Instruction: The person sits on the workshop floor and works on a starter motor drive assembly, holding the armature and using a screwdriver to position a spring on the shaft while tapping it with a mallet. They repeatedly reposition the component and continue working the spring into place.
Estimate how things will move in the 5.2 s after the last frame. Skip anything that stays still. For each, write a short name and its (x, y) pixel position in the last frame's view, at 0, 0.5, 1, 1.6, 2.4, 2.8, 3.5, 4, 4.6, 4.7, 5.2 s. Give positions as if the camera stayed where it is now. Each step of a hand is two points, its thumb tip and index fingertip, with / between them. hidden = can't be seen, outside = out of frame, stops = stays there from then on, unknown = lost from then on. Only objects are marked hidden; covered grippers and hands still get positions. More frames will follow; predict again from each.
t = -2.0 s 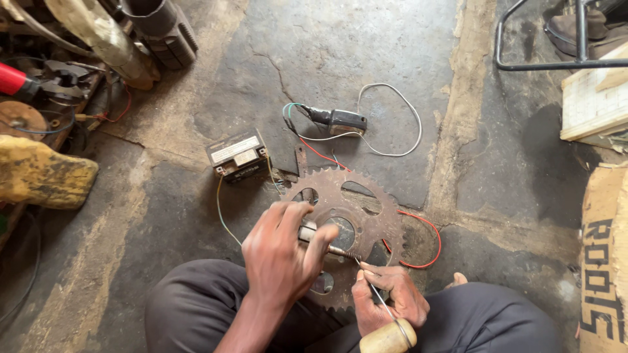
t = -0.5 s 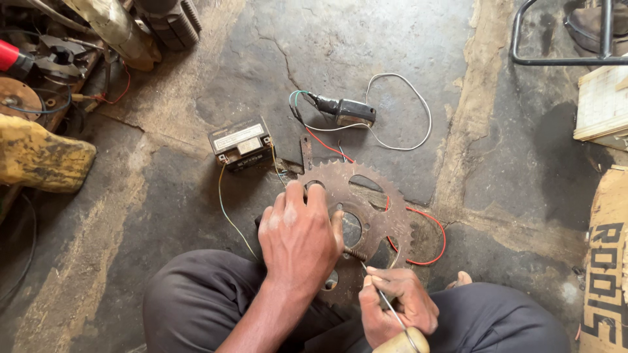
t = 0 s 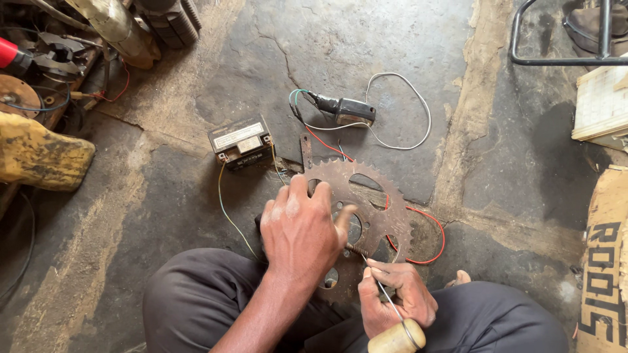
screwdriver with yellowish handle: (392, 310) (398, 306) (399, 293) (433, 277) (419, 301) (412, 308) (416, 307) (392, 310) (391, 308) (396, 308) (405, 307)
left hand: (351, 213)/(322, 205) (362, 205)/(323, 209) (353, 215)/(330, 206) (347, 209)/(328, 202) (349, 210)/(333, 208) (350, 211)/(334, 207) (348, 210)/(332, 207) (346, 209)/(330, 205) (347, 208)/(330, 205) (347, 211)/(331, 206) (358, 207)/(331, 206)
right hand: (370, 268)/(378, 272) (374, 267)/(381, 272) (376, 263)/(384, 262) (383, 259)/(393, 257) (383, 261)/(391, 266) (379, 267)/(388, 273) (378, 269)/(387, 274) (376, 265)/(385, 275) (374, 266)/(383, 275) (375, 267)/(385, 276) (381, 265)/(391, 272)

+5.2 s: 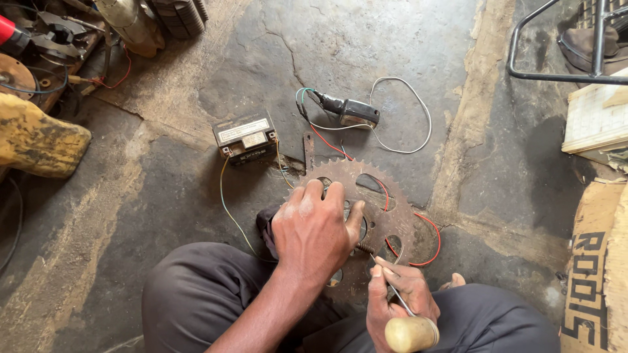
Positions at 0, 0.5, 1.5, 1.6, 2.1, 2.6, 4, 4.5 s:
motor armature with worm shaft: (341, 243) (333, 248) (318, 259) (320, 259) (320, 266) (321, 262) stops
screwdriver with yellowish handle: (402, 308) (402, 303) (401, 305) (407, 307) (399, 314) (421, 313) (415, 316) (431, 316)
left hand: (360, 207)/(334, 205) (376, 215)/(336, 212) (338, 268)/(321, 245) (341, 267)/(322, 248) (338, 273)/(322, 257) (340, 270)/(324, 251) (345, 270)/(330, 245) (351, 267)/(331, 245)
right hand: (379, 266)/(389, 272) (379, 263)/(389, 269) (370, 268)/(379, 272) (372, 273)/(379, 277) (372, 276)/(384, 281) (379, 282)/(390, 285) (379, 282)/(391, 285) (389, 282)/(402, 284)

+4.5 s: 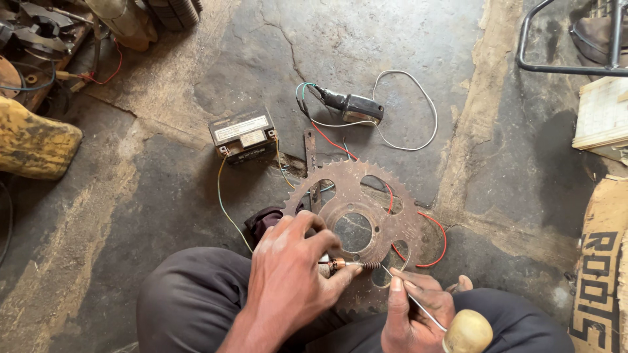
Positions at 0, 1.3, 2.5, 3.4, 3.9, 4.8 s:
motor armature with worm shaft: (329, 264) (324, 258) (322, 271) (317, 260) (307, 261) (296, 262)
screwdriver with yellowish handle: (437, 320) (415, 313) (408, 309) (403, 311) (408, 309) (389, 306)
left hand: (355, 271)/(334, 248) (339, 253)/(319, 235) (332, 281)/(319, 246) (334, 272)/(312, 246) (327, 268)/(304, 234) (315, 266)/(292, 250)
right hand: (394, 284)/(407, 287) (376, 275)/(390, 280) (371, 274)/(385, 277) (374, 271)/(382, 276) (388, 269)/(397, 269) (358, 272)/(368, 272)

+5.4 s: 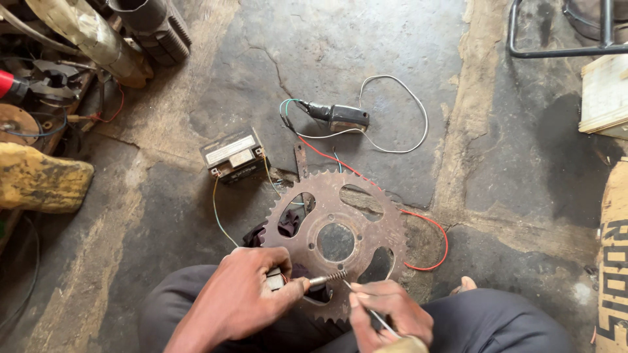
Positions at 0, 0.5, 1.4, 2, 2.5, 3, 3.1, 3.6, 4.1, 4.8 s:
motor armature with worm shaft: (285, 284) (283, 284) (283, 287) (285, 281) (283, 281) (284, 278) (284, 278) (280, 274) (283, 265) (277, 268)
screwdriver with yellowish handle: (384, 326) (383, 327) (376, 332) (377, 336) (375, 324) (377, 325) (375, 323) (370, 322) (374, 326) (387, 327)
left hand: (303, 285)/(281, 278) (309, 294)/(278, 287) (294, 299)/(279, 277) (295, 279)/(273, 287) (291, 277)/(271, 289) (287, 267)/(266, 293) (285, 266)/(266, 294) (286, 299)/(270, 250) (300, 268)/(268, 251) (289, 268)/(262, 262)
right hand: (354, 289)/(364, 293) (357, 290)/(364, 295) (350, 294)/(357, 296) (354, 305)/(361, 304) (349, 288)/(358, 290) (349, 288)/(359, 292) (347, 286)/(358, 289) (347, 284)/(355, 287) (351, 289)/(358, 288) (354, 290)/(364, 292)

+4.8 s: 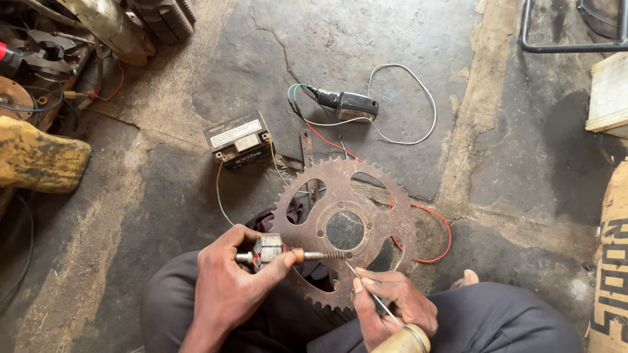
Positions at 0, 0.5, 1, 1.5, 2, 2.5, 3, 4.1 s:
motor armature with worm shaft: (281, 255) (282, 261) (283, 259) (281, 256) (281, 254) (284, 255) (287, 251) (296, 242)
screwdriver with yellowish handle: (391, 317) (379, 324) (380, 322) (375, 318) (376, 315) (380, 319) (378, 317) (384, 313)
left hand: (293, 256)/(265, 249) (300, 265)/(265, 257) (302, 256)/(260, 256) (298, 248)/(261, 258) (296, 247)/(259, 258) (301, 242)/(266, 240) (286, 283)/(281, 226) (307, 234)/(292, 217)

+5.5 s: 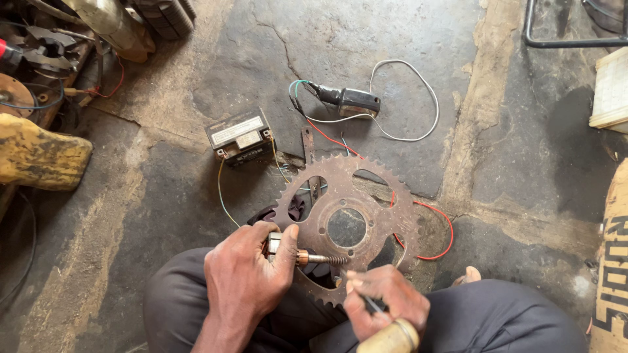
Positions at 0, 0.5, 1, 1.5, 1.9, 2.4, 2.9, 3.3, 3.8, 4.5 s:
motor armature with worm shaft: (289, 252) (290, 250) (292, 252) (299, 261) (299, 258) (298, 256) (296, 253) (295, 259) (296, 267) (294, 248)
screwdriver with yellowish handle: (381, 316) (384, 313) (381, 309) (389, 310) (379, 307) (384, 304) (412, 294) (404, 294) (402, 289) (413, 294)
left hand: (294, 231)/(277, 234) (295, 227)/(276, 232) (305, 243)/(279, 235) (311, 253)/(282, 239) (311, 246)/(283, 240) (311, 245)/(282, 242) (307, 244)/(281, 244) (305, 260)/(276, 232) (303, 286)/(295, 241) (295, 276)/(287, 217)
right hand: (351, 284)/(358, 287) (354, 274)/(365, 277) (357, 273)/(364, 275) (363, 278)/(372, 279) (357, 267)/(365, 271) (358, 268)/(368, 274) (371, 265)/(383, 263) (364, 270)/(375, 267) (365, 266)/(373, 266) (366, 271)/(376, 269)

